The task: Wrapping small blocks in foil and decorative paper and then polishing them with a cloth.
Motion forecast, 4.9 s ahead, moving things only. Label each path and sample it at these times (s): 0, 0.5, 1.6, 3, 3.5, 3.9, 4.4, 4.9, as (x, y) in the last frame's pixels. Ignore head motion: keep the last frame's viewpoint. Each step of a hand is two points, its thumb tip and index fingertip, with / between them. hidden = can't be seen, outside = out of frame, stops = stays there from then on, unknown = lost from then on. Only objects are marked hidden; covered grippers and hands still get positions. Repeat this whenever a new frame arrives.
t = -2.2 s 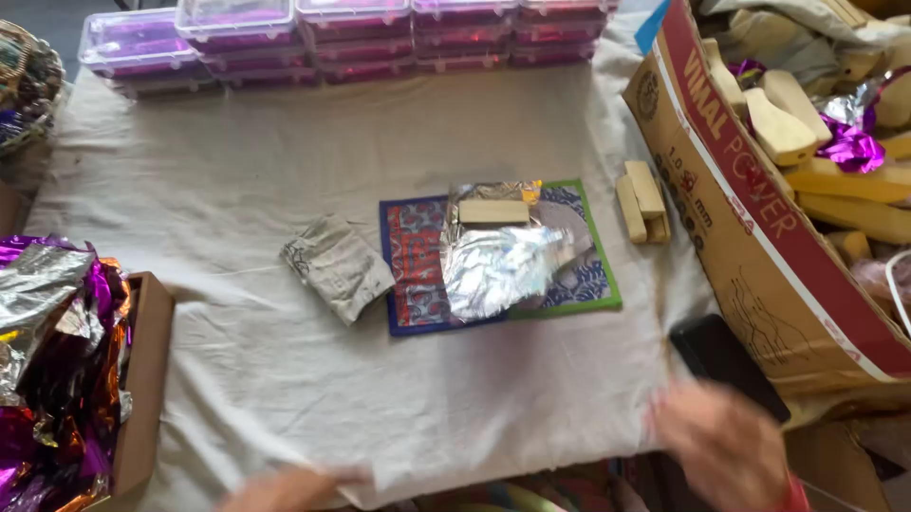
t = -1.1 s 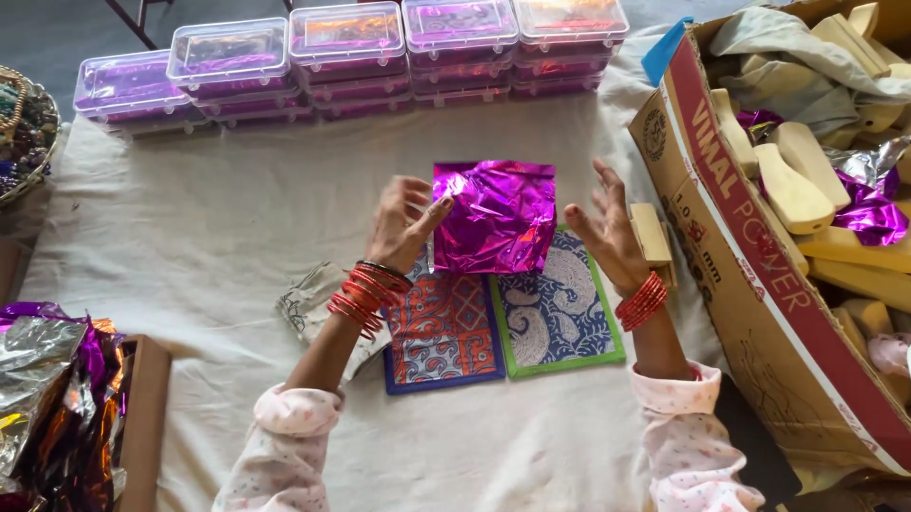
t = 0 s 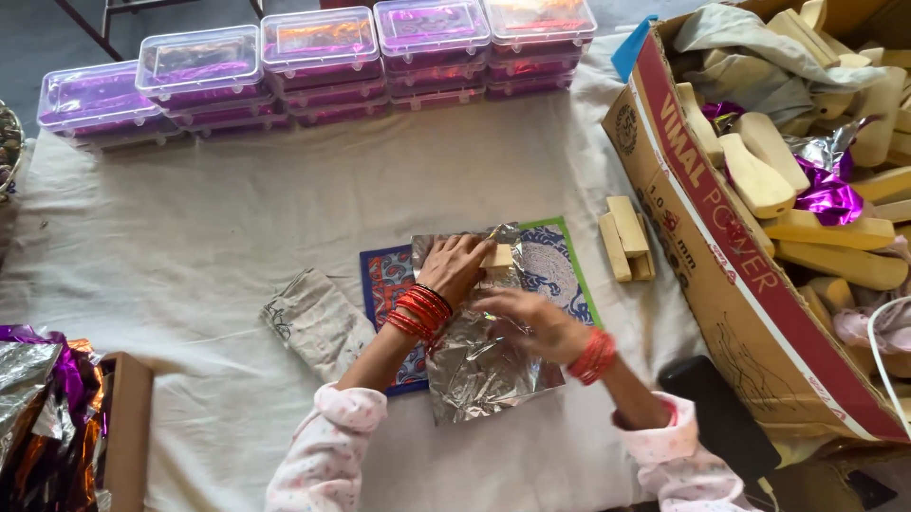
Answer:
purple and silver foil sheet: (481, 334) (480, 312) (509, 305) (499, 329) (492, 317) (493, 305) stops
small wooden block: (494, 256) (507, 264) (494, 266) (482, 280) (484, 277) (484, 282) stops
small wooden block: (613, 247) (613, 247) (620, 247) (480, 267) (482, 264) (481, 268) stops
left hand: (486, 273)/(492, 241) (495, 279)/(500, 254) (496, 300)/(498, 244) (469, 297)/(463, 267) (452, 301)/(448, 256) (458, 298)/(450, 260) (461, 316)/(452, 259) (456, 311)/(450, 259)
right hand: (496, 339)/(473, 314) (473, 363)/(467, 314) (620, 260)/(639, 228) (502, 293)/(491, 253) (503, 288)/(496, 253) (503, 289)/(495, 254) (501, 295)/(493, 260) (500, 297)/(490, 257)

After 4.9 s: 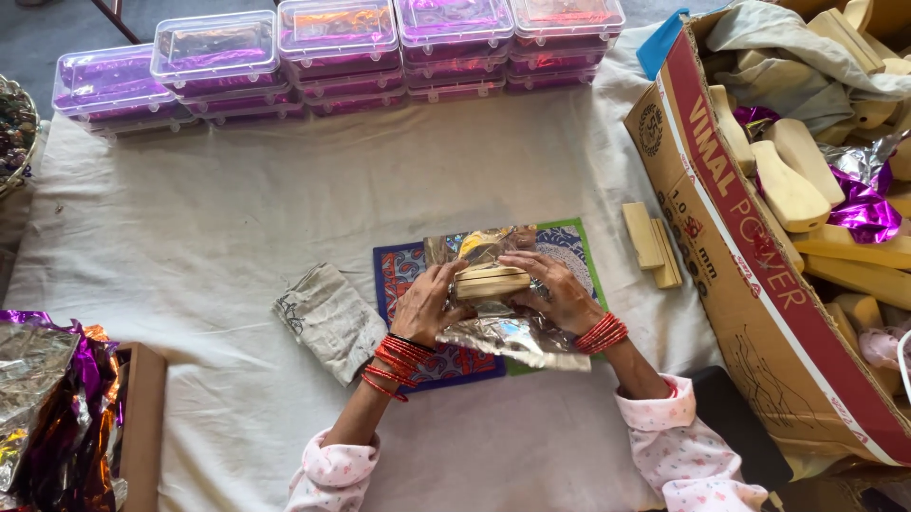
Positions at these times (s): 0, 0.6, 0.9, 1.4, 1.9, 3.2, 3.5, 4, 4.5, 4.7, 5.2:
purple and silver foil sheet: (501, 307) (493, 327) (490, 319) (499, 334) (498, 290) (495, 319) (496, 315) (503, 307) (501, 321) (506, 321) (501, 329)
left hand: (466, 312)/(461, 259) (451, 258)/(421, 214) (454, 259)/(450, 245) (451, 271)/(446, 257) (455, 276)/(461, 264) (470, 253)/(476, 244) (482, 281)/(488, 270) (479, 283)/(477, 272) (481, 279)/(480, 280) (485, 278)/(480, 271) (488, 302)/(485, 279)
right hand: (512, 299)/(503, 259) (520, 383)/(481, 378) (509, 339)/(484, 324) (494, 298)/(482, 266) (503, 289)/(497, 247) (508, 309)/(492, 286) (511, 306)/(495, 284) (515, 333)/(505, 312) (466, 400)/(443, 353) (468, 412)/(442, 367) (478, 414)/(454, 393)

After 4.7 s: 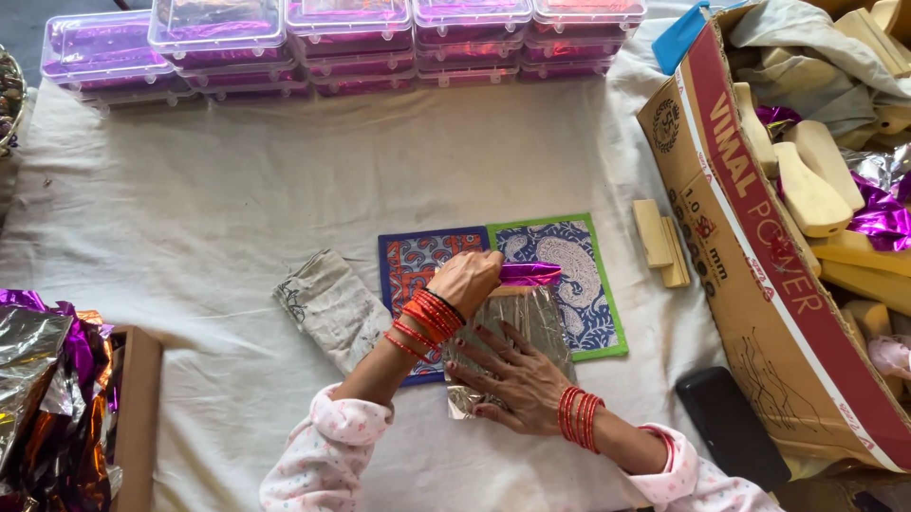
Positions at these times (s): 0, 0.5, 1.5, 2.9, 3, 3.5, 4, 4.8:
purple and silver foil sheet: (512, 320) (509, 328) (512, 337) (510, 348) (512, 344) (523, 331) (521, 347) (505, 345)
left hand: (491, 275)/(487, 267) (496, 300)/(493, 276) (493, 320)/(503, 299) (496, 306)/(496, 278) (495, 310)/(493, 288) (493, 316)/(490, 289) (499, 322)/(500, 286) (494, 328)/(489, 311)
right hand: (472, 411)/(448, 365) (484, 413)/(459, 391) (526, 324)/(515, 285) (525, 317)/(513, 285) (525, 317)/(513, 286) (530, 321)/(552, 250) (525, 309)/(515, 268) (524, 334)/(514, 310)

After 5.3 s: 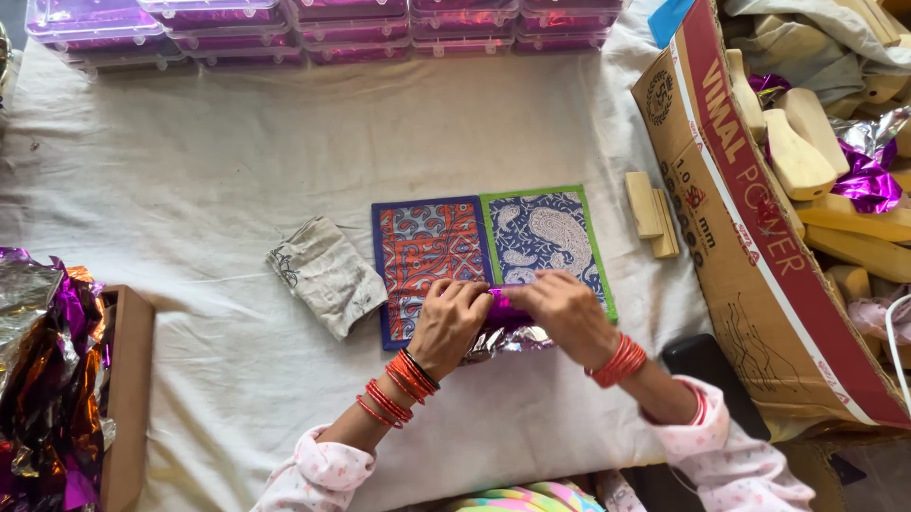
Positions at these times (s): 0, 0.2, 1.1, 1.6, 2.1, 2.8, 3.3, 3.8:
purple and silver foil sheet: (504, 316) (509, 316) (494, 326) (494, 259) (494, 277) (494, 279) (488, 291) (488, 295)
left hand: (484, 312)/(485, 299) (486, 314)/(491, 299) (478, 327)/(473, 306) (475, 258)/(474, 242) (479, 268)/(485, 256) (473, 292)/(472, 263) (478, 305)/(471, 272) (478, 312)/(470, 279)
right hand: (523, 305)/(510, 286) (515, 303)/(507, 273) (507, 331)/(508, 294) (501, 264)/(499, 230) (516, 278)/(497, 251) (509, 298)/(493, 278) (502, 312)/(503, 267) (505, 316)/(505, 273)

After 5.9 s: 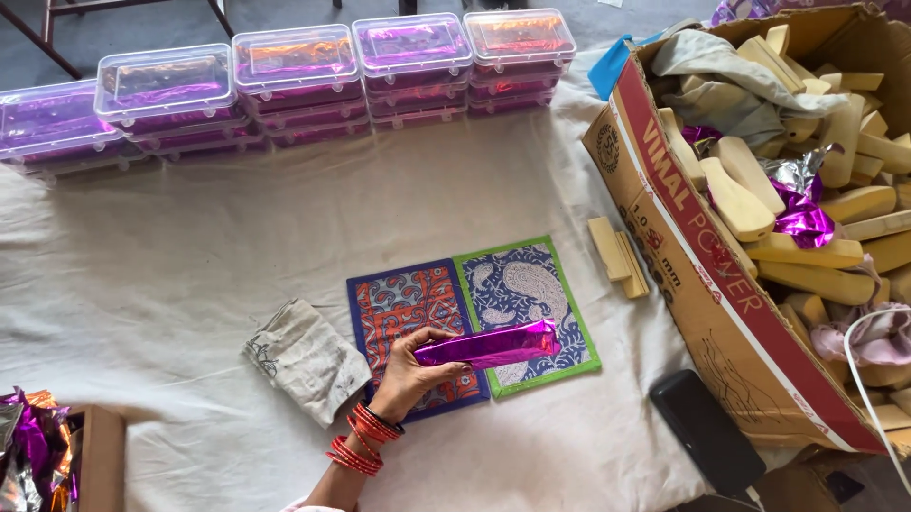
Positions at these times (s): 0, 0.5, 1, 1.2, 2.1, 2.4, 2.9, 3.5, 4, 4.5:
purple and silver foil sheet: (488, 346) (492, 348) (400, 284) (382, 280) (382, 281) (400, 285) (415, 299) (430, 313) (427, 318) (425, 322)
clear plastic box with hinged lid: hidden hidden hidden (519, 227) (439, 340) (425, 357) (425, 357) (425, 357) (432, 338) (436, 333)
left hand: (464, 367)/(459, 342) (469, 370)/(463, 344) (384, 318)/(379, 300) (360, 308)/(355, 296) (359, 313)/(362, 299) (367, 317)/(384, 310) (386, 325)/(404, 316) (398, 326)/(402, 313) (365, 305)/(363, 284) (398, 323)/(372, 291)

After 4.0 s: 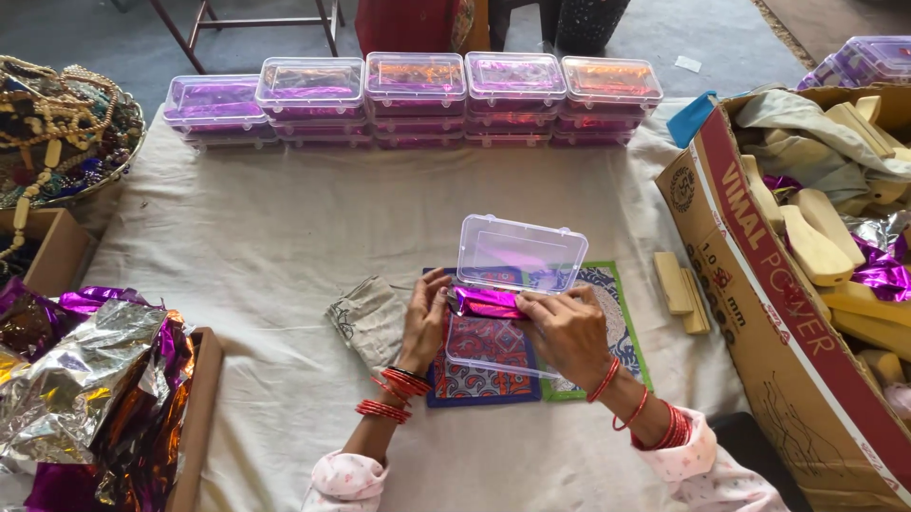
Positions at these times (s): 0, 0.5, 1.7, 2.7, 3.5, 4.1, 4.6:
purple and silver foil sheet: (498, 304) (495, 308) (494, 308) (510, 304) (527, 286) (605, 175) (609, 164)
clear plastic box with hinged lid: (508, 316) (512, 313) (506, 309) (513, 323) (530, 301) (602, 180) (610, 171)
left hand: (440, 287)/(439, 270) (472, 304)/(450, 275) (471, 321)/(476, 304) (437, 306)/(425, 281) (439, 303)/(443, 288) (441, 299)/(447, 291) (445, 296)/(454, 292)
right hand: (517, 322)/(519, 301) (526, 319)/(521, 307) (511, 326)/(515, 296) (534, 367)/(529, 346) (552, 330)/(542, 320) (615, 205)/(608, 202) (631, 190)/(623, 182)

